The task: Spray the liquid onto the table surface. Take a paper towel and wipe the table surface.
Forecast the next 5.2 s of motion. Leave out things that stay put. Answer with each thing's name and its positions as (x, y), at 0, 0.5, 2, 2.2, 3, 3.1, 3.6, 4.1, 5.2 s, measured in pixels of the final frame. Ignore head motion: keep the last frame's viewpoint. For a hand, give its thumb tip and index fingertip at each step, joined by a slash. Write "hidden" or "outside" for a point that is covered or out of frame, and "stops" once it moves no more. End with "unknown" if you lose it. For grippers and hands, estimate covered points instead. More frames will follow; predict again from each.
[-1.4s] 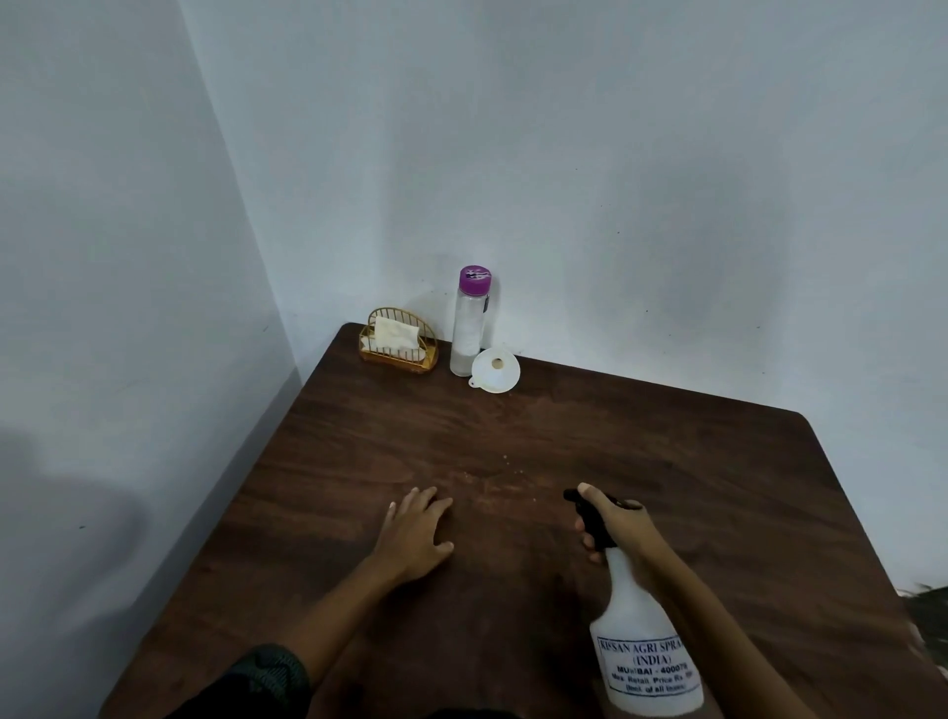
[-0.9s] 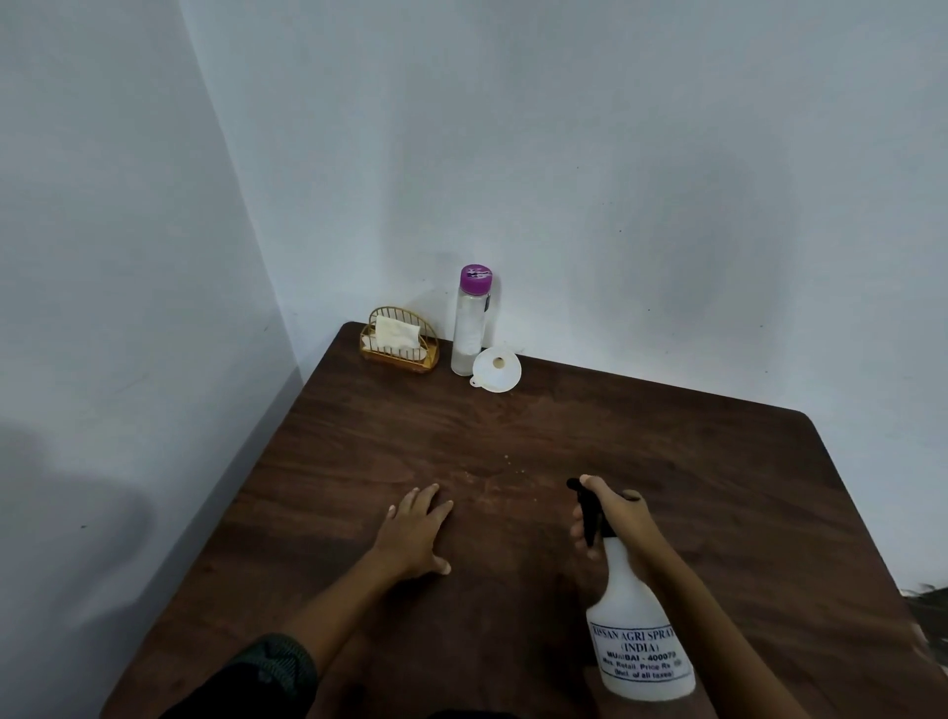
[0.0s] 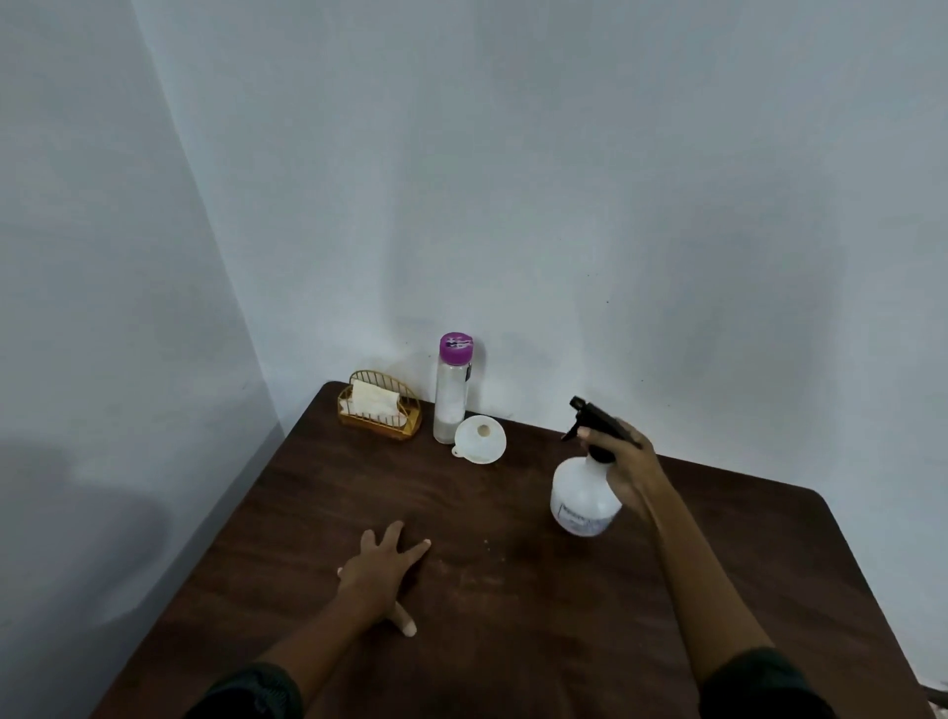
white spray bottle with black trigger: (587, 486) (555, 433) stops
folded white paper towel: (375, 399) (375, 399) hidden hidden (480, 647) (470, 678) (606, 697) (669, 680) (411, 590)
left hand: (409, 632)/(429, 536) (407, 611)/(438, 527) unknown
right hand: (572, 434)/(584, 428) (547, 402)/(553, 381) unknown

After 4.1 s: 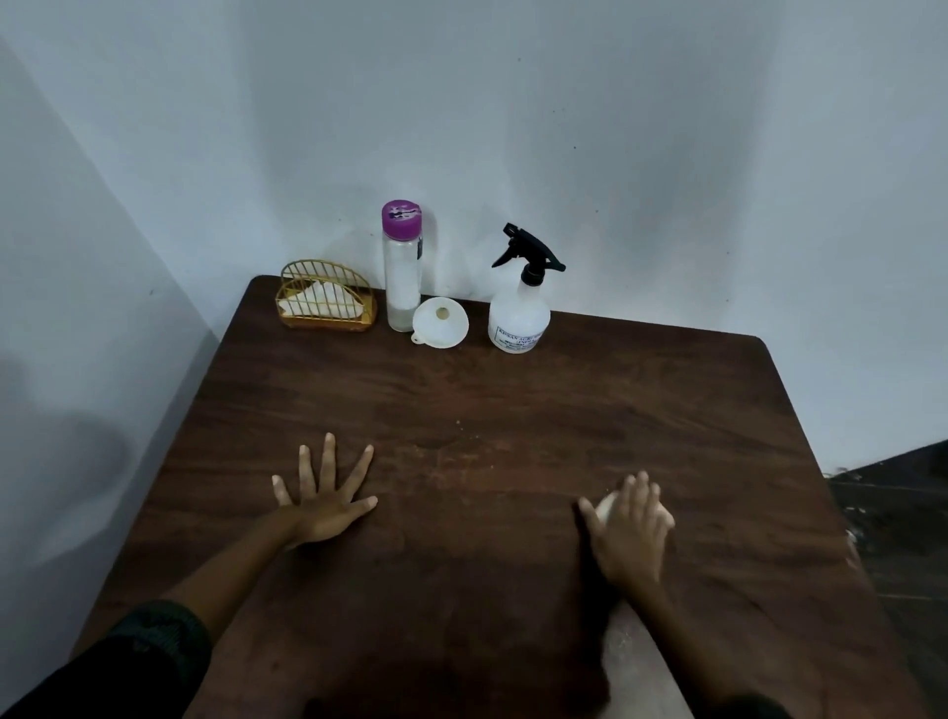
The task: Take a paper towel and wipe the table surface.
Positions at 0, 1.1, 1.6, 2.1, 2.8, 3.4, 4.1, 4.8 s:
folded white paper towel: (634, 513) (391, 478) (589, 425) (428, 386) (406, 485) (365, 546) (520, 644) (783, 589)
left hand: (379, 500)/(370, 451) (322, 470)/(306, 429) (324, 472)/(305, 429) (324, 471)/(304, 427) (317, 470)/(304, 427) (321, 473)/(306, 430) (316, 474)/(303, 430) (656, 548)/(677, 538)
right hand: (578, 495)/(629, 480) (366, 516)/(368, 472) (545, 406)/(582, 404) (401, 400)/(406, 368) (383, 518)/(380, 484) (321, 580)/(341, 522) (463, 617)/(519, 588) (795, 599)/(776, 574)

